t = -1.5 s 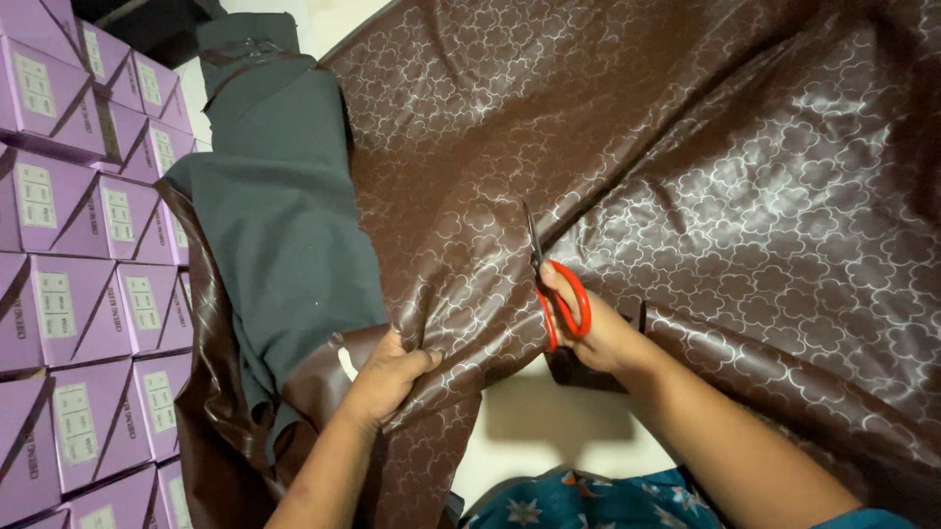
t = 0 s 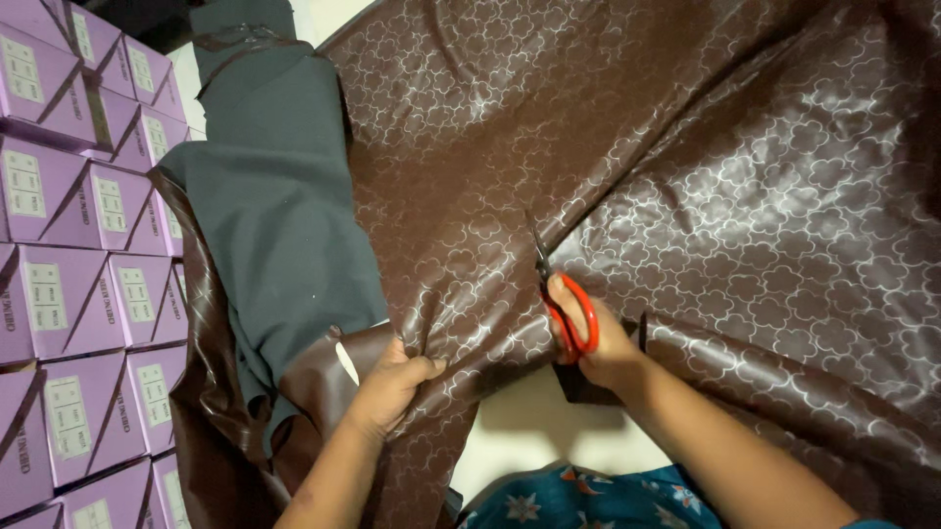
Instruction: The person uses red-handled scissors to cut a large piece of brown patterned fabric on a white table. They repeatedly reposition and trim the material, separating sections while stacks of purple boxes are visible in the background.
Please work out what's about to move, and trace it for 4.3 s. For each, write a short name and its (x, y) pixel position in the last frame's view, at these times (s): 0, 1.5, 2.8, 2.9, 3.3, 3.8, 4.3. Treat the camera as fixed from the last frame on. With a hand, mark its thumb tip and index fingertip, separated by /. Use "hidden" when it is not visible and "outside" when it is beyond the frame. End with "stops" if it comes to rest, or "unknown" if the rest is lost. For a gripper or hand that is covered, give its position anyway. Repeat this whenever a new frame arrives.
red-handled scissors: (559, 297) (590, 323) (550, 252) (557, 239) (561, 216) (616, 221) (606, 280)
brown patterned fabric: (632, 198) (639, 185) (658, 177) (658, 175) (653, 175) (655, 200) (643, 212)
left hand: (439, 366)/(442, 313) (426, 350)/(407, 298) (463, 227)/(454, 227) (435, 238)/(403, 235) (423, 237)/(433, 243) (435, 349)/(432, 343) (450, 351)/(446, 304)
right hand: (560, 281)/(550, 319) (584, 312)/(562, 347) (542, 279)/(554, 247) (545, 263)/(568, 248) (533, 209)/(564, 219) (574, 230)/(594, 235) (592, 292)/(603, 313)

